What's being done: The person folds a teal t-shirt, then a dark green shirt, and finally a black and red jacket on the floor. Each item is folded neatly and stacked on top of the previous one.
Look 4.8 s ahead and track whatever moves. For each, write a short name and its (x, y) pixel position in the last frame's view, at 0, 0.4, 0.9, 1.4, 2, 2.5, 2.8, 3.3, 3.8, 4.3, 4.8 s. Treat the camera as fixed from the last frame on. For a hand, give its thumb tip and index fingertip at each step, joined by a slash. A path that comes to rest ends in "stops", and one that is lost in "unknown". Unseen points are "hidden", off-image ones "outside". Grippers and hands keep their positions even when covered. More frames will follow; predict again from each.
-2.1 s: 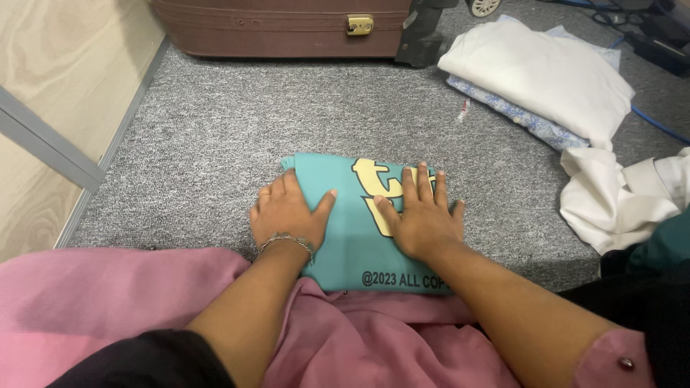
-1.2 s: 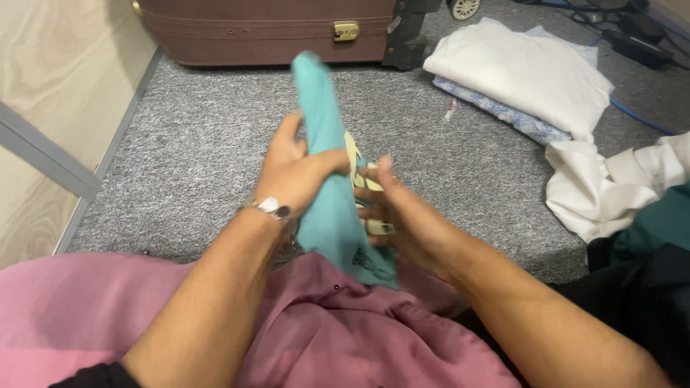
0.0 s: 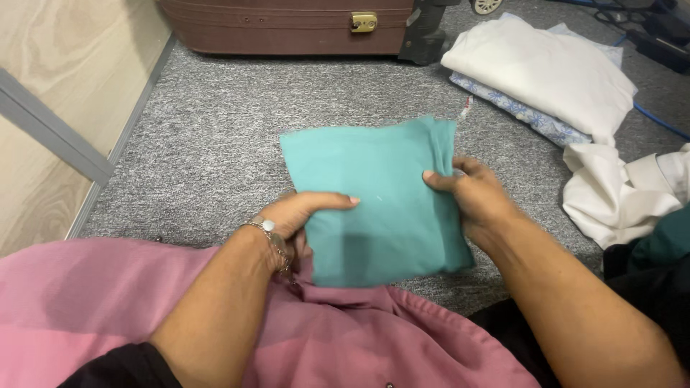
teal t-shirt with yellow lettering: (375, 203) (377, 225) (382, 218) (383, 225) (374, 224) (379, 220) (374, 218) (373, 216) (412, 176) (487, 139) (557, 96)
left hand: (353, 206)/(343, 206) (325, 196)/(291, 189) (313, 172)/(301, 176) (311, 186)/(299, 192) (404, 246)/(372, 188) (332, 198)/(290, 174) (320, 206)/(285, 203) (339, 223)/(303, 233) (411, 167)/(383, 141) (517, 126)/(493, 113) (492, 50)/(482, 109)
right hand: (430, 177)/(443, 164) (406, 177)/(433, 146) (417, 157)/(428, 158) (420, 176)/(437, 160) (371, 201)/(372, 170) (405, 191)/(434, 159) (412, 201)/(443, 188) (364, 228)/(384, 195) (408, 133)/(401, 135) (506, 123)/(488, 122) (601, 54)/(559, 61)

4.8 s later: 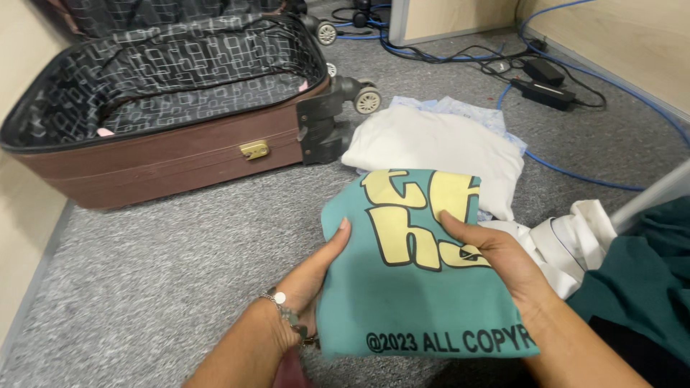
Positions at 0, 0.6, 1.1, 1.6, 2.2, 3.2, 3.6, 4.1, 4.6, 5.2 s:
teal t-shirt with yellow lettering: (415, 264) (446, 128) (439, 139) (422, 151) stops
dark green shirt: (638, 280) (638, 280) (638, 280) (638, 280) (637, 268) (296, 386) outside outside outside outside
left hand: (345, 220)/(369, 250) (403, 91)/(404, 79) (390, 149)/(376, 140) (441, 354)/(433, 298) outside outside outside outside outside outside
right hand: (445, 216)/(413, 218) (495, 125)/(481, 116) (471, 153)/(468, 147) (437, 282)/(436, 272) (551, 304)/(573, 252) outside/(354, 344) outside outside outside outside

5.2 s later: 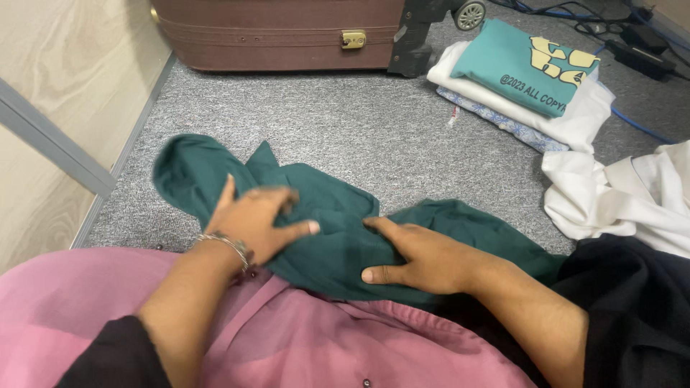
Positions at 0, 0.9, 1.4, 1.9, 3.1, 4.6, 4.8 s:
dark green shirt: (350, 237) (366, 121) (357, 191) (352, 203) (344, 203) stops
left hand: (311, 229)/(293, 199) (187, 154)/(172, 122) (304, 253)/(301, 192) (376, 292)/(367, 275) (341, 230)/(336, 222) (350, 236)/(339, 231) (347, 233)/(337, 230)
right hand: (368, 280)/(366, 223) (562, 127)/(584, 113) (467, 201)/(455, 168) (439, 234)/(426, 217) (405, 216)/(406, 209) (431, 211)/(443, 206) (428, 225)/(442, 217)

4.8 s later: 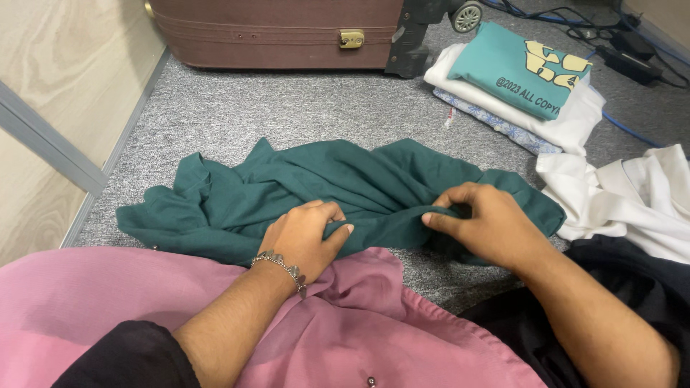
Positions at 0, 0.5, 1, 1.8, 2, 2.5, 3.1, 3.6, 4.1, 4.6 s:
dark green shirt: (343, 199) (342, 201) (337, 201) (347, 200) (346, 198) (359, 193) (362, 170) (363, 193) (365, 203) (364, 209)
left hand: (347, 229)/(336, 226) (360, 254)/(345, 231) (383, 293)/(368, 277) (368, 248)/(341, 243) (358, 232)/(338, 232) (294, 211)/(281, 209) (197, 150)/(177, 148) (196, 165)/(175, 157) (190, 202)/(182, 187) (190, 197)/(199, 213)
right hand: (427, 222)/(440, 215) (413, 248)/(418, 237) (404, 271)/(394, 260) (460, 186)/(456, 169) (461, 184)/(456, 166) (485, 167)/(483, 149) (532, 142)/(534, 127) (495, 173)/(498, 175) (489, 235)/(508, 183) (488, 226)/(490, 220)

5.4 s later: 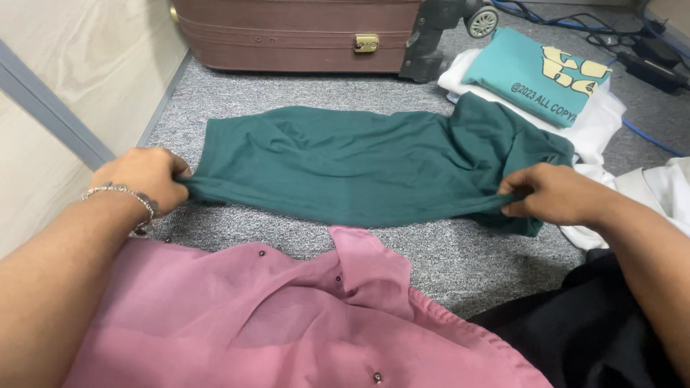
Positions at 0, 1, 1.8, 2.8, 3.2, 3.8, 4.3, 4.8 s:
dark green shirt: (372, 165) (348, 102) (361, 195) (346, 185) (354, 195) (356, 196) (358, 205) (350, 198)
left hand: (182, 190)/(192, 176) (125, 118)/(145, 115) (141, 191)/(130, 202) (115, 232)/(122, 218) (155, 210)/(149, 217) (221, 206)/(192, 187) (208, 171)/(187, 161) (225, 148)/(226, 110)
right hand: (504, 214)/(505, 201) (556, 148)/(557, 131) (525, 251)/(527, 246) (500, 255)/(496, 244) (472, 234)/(489, 246) (521, 165)/(563, 166) (548, 185)/(578, 171) (423, 113)/(420, 98)

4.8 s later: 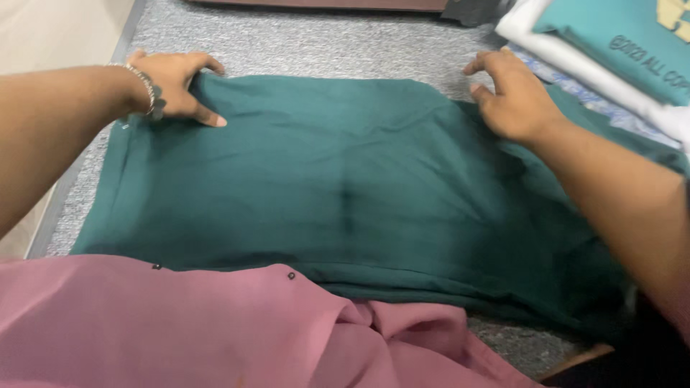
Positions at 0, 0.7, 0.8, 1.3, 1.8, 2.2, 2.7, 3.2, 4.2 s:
left hand: (217, 129)/(215, 76) (157, 75)/(139, 74) (158, 79)/(142, 103) (217, 129)/(207, 109) (175, 71)/(163, 65) (130, 65)/(106, 45) (141, 95)/(107, 105) (172, 73)/(143, 65) (343, 153)/(322, 113)
right hand: (474, 88)/(471, 67) (512, 111)/(519, 100) (495, 111)/(506, 96) (413, 161)/(404, 151) (413, 167)/(406, 154) (409, 169)/(403, 157) (410, 168)/(404, 155) (408, 168)/(399, 151) (356, 198)/(363, 153)

